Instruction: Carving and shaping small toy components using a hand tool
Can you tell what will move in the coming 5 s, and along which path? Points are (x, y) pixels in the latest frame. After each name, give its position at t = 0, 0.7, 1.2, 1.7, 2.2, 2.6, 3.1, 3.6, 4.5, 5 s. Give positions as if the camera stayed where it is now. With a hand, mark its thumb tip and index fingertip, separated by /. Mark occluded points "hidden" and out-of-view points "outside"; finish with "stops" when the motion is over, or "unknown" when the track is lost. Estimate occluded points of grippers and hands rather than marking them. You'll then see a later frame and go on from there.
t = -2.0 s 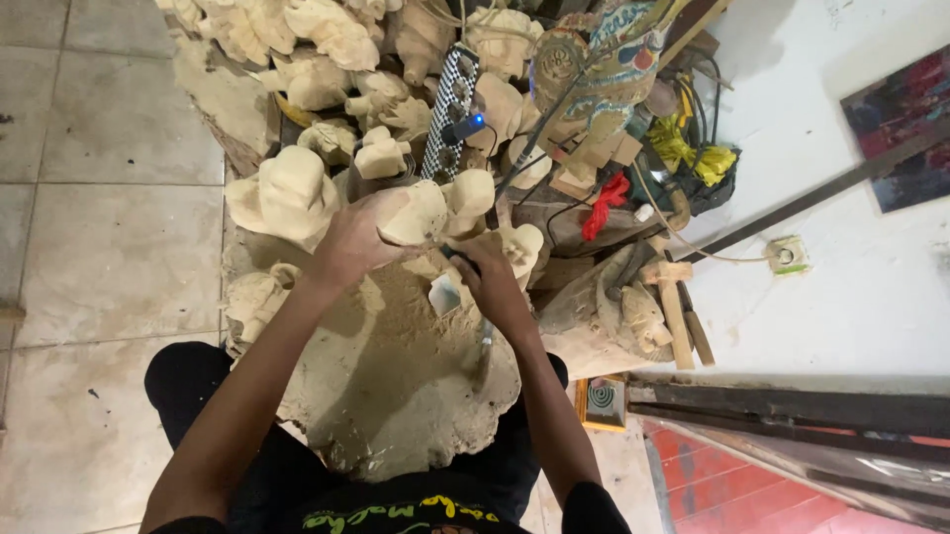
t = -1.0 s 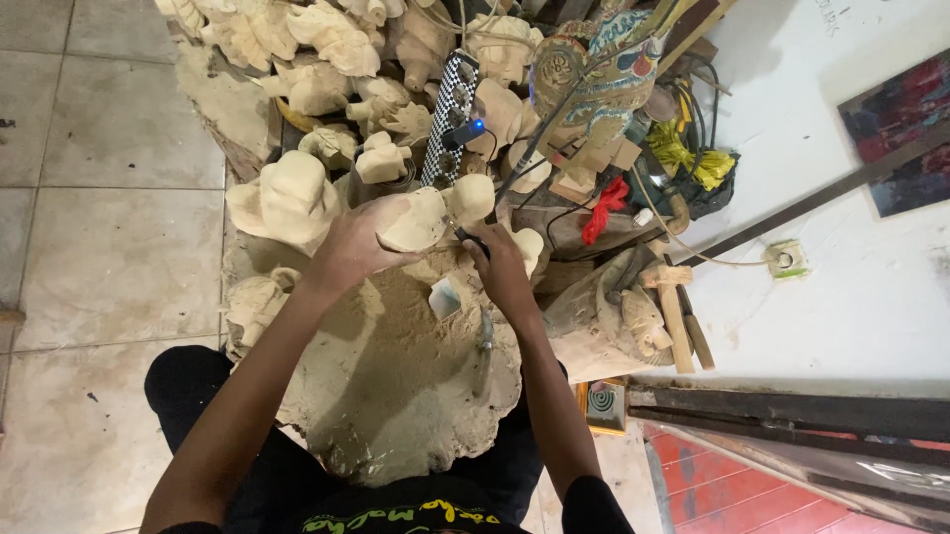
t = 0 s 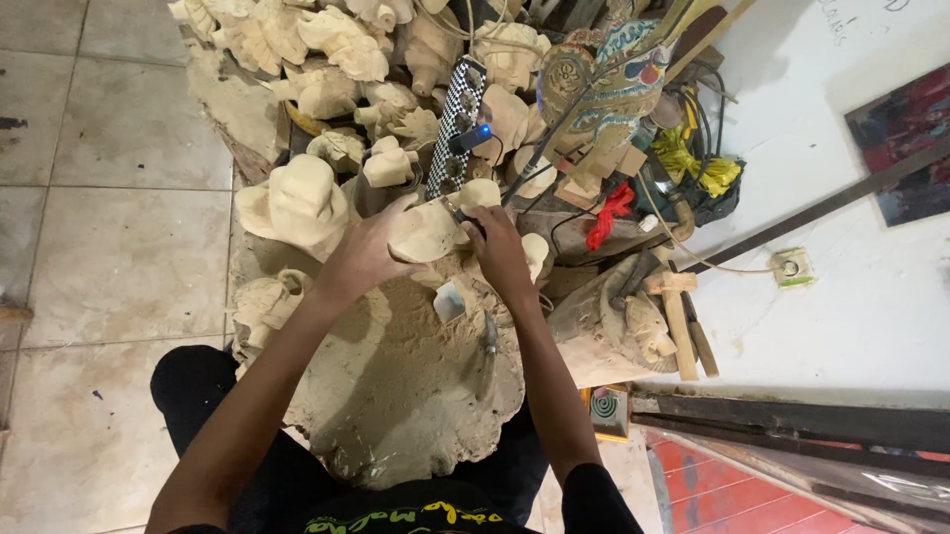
black rotary carving tool: (472, 224) (444, 254) (466, 239) (448, 262) (474, 237) (449, 258) (473, 235) (447, 252) (464, 251) (460, 254)
left hand: (436, 266)/(417, 195) (446, 262)/(412, 175) (435, 260)/(406, 184) (438, 247)/(409, 189) (431, 253)/(404, 195) (436, 252)/(406, 195) (438, 259)/(411, 196) (440, 261)/(411, 202) (433, 254)/(406, 195) (437, 253)/(405, 194)
right hand: (465, 219)/(468, 211) (435, 250)/(433, 238) (457, 238)/(462, 229) (438, 263)/(437, 254) (466, 233)/(468, 227) (443, 256)/(440, 247) (468, 229)/(468, 224) (441, 256)/(442, 248) (452, 252)/(457, 237) (447, 251)/(448, 241)

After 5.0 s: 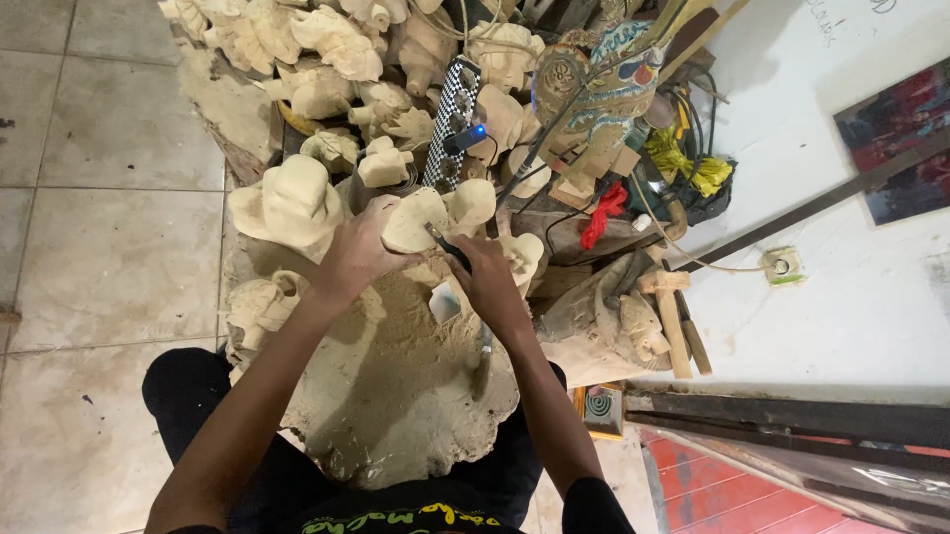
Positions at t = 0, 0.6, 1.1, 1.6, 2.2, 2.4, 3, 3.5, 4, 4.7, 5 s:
black rotary carving tool: (456, 255) (447, 261) (443, 271) (466, 256) (448, 267) (452, 262) (441, 268) (442, 264) (439, 266) (447, 265) (457, 253)
right hand: (443, 252)/(443, 242) (436, 259)/(436, 243) (428, 270)/(430, 256) (453, 258)/(456, 244) (434, 273)/(434, 255) (439, 266)/(436, 252) (426, 272)/(426, 255) (429, 268)/(429, 257) (426, 271)/(424, 256) (433, 266)/(429, 245) (440, 251)/(443, 240)

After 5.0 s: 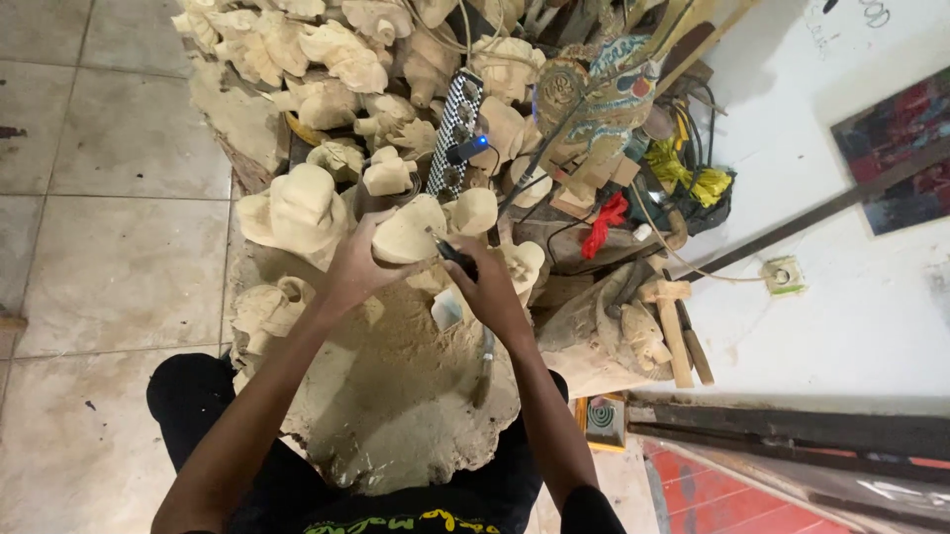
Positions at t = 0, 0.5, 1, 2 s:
black rotary carving tool: (459, 260) (454, 282) (456, 287) (460, 268)
left hand: (422, 261)/(394, 203) (426, 289)/(423, 240) (428, 294)/(414, 232) (434, 288)/(401, 250)

